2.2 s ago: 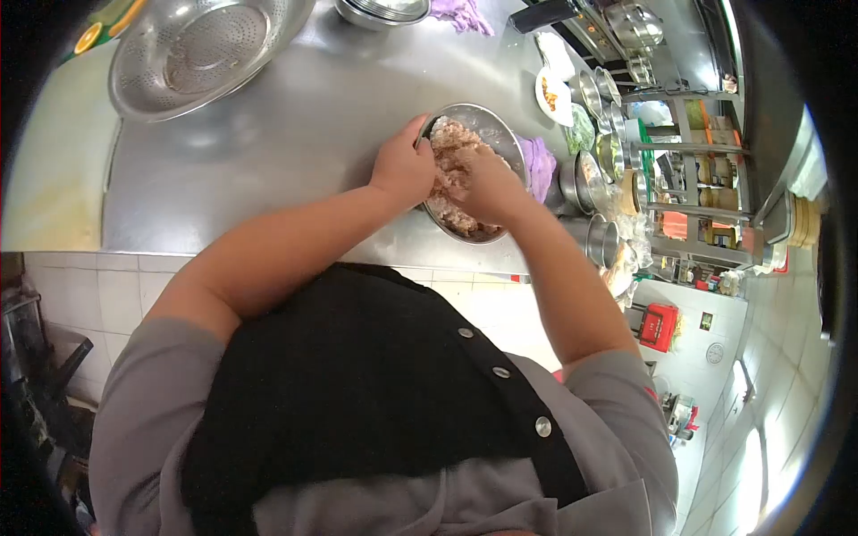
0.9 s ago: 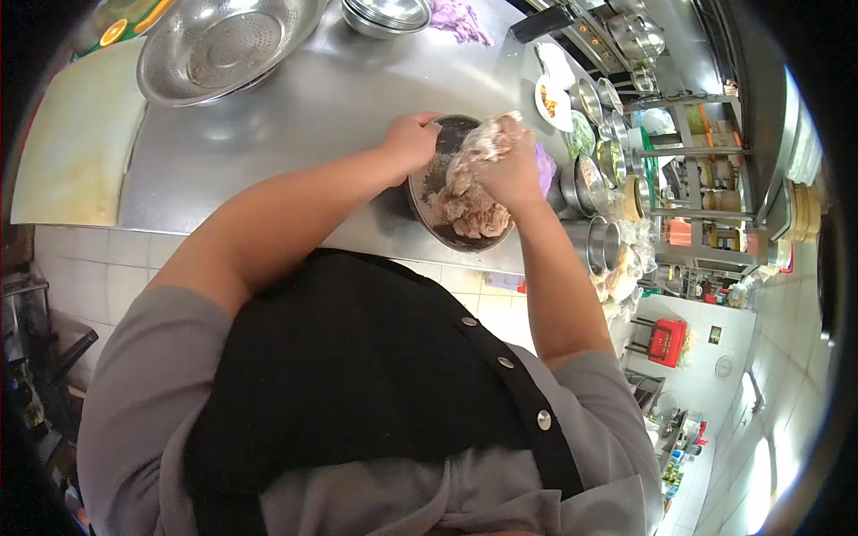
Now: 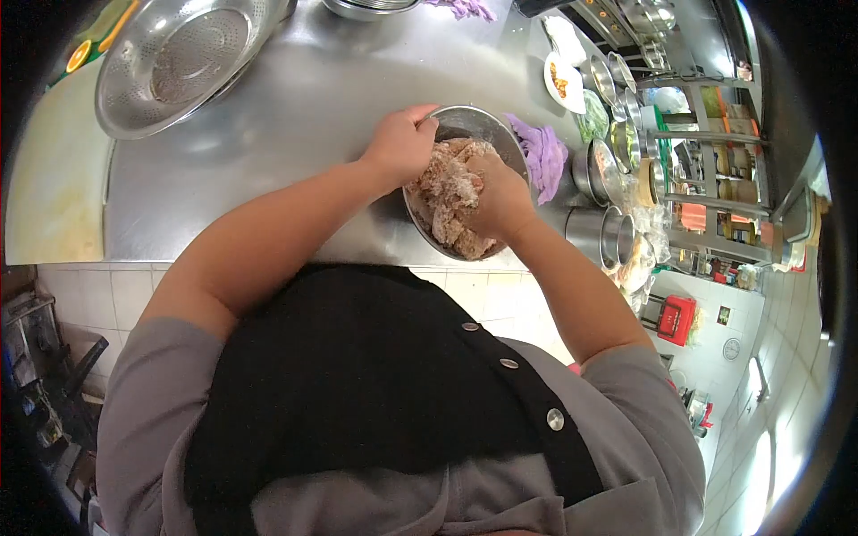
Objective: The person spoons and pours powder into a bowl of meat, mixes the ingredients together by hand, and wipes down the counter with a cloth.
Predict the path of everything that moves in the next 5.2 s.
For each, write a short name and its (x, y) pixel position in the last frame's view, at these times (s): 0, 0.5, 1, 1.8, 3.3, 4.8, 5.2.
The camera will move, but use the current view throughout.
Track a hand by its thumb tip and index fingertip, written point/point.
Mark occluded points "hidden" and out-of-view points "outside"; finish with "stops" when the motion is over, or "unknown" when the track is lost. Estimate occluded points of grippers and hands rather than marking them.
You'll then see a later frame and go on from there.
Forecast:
steel mixing bowl: (465, 182) (464, 176) (461, 177) (459, 175) (435, 157) stops
raw meat mixture: (454, 197) (449, 186) (451, 185) (449, 189) (443, 167) (424, 144) (419, 157)
left hand: (433, 120)/(440, 112) (439, 107)/(437, 113) (430, 115)/(431, 111) (422, 123)/(421, 117) (240, 394)/(235, 393) (168, 344)/(165, 339) (122, 338)/(110, 331)
right hand: (468, 208)/(468, 173) (445, 193)/(458, 175) (455, 216)/(438, 139) (425, 178)/(429, 146) (451, 222)/(445, 200) (406, 190)/(427, 168) (421, 222)/(439, 187)

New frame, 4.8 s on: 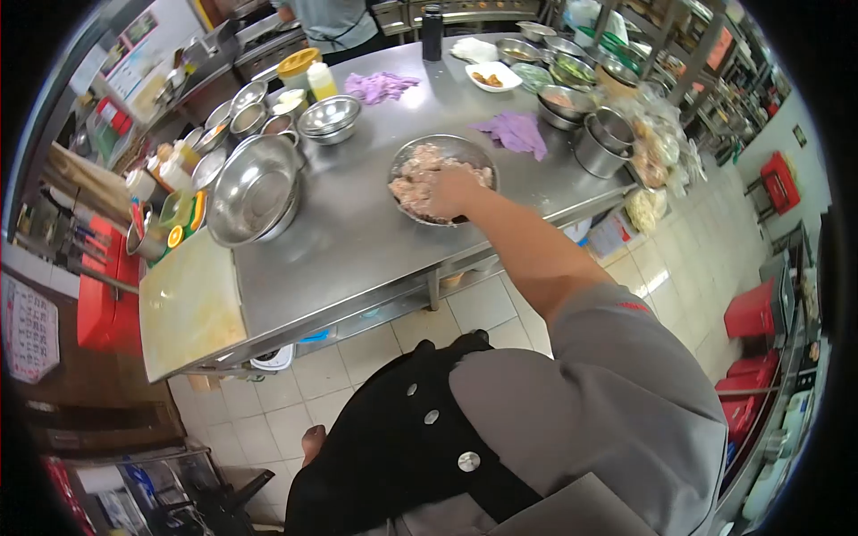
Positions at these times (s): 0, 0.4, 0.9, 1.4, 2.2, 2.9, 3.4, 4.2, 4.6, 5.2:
steel mixing bowl: (442, 180) (442, 180) (442, 180) (440, 158) (428, 119) stops
raw meat mixture: (432, 181) (427, 187) (453, 181) (428, 160) (427, 123) stops
purple cloth: (515, 133) (515, 133) (515, 133) (515, 133) (520, 133) (523, 209) (336, 251) (441, 184) (326, 196) (497, 156)
left hand: (321, 426)/(318, 425) (270, 407)/(259, 407) (324, 246)/(322, 242) (435, 180)/(452, 200) (533, 130)/(518, 112) (551, 206)/(542, 182) (361, 220)/(327, 215) (463, 176)/(444, 156) (344, 177)/(321, 169) (522, 147)/(512, 130)
right hand: (421, 203)/(432, 187) (434, 209)/(437, 187) (469, 207)/(470, 184) (444, 176)/(445, 163) (644, 184)/(646, 171) (655, 220)/(653, 210) (631, 219)/(629, 209) (610, 231)/(609, 220) (611, 233)/(610, 223) (643, 261)/(644, 252)

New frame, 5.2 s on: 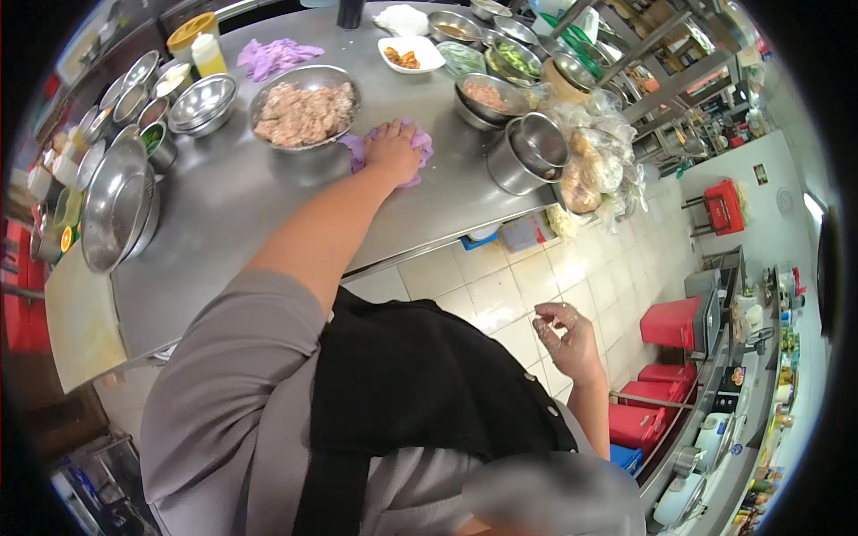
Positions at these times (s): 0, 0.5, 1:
purple cloth: (391, 153) (423, 213) (168, 280)
left hand: (418, 149)/(412, 126) (450, 236)/(454, 204) (187, 262)/(165, 247)
right hand: (537, 325)/(541, 313) (547, 314)/(549, 302) (408, 209)/(407, 203)

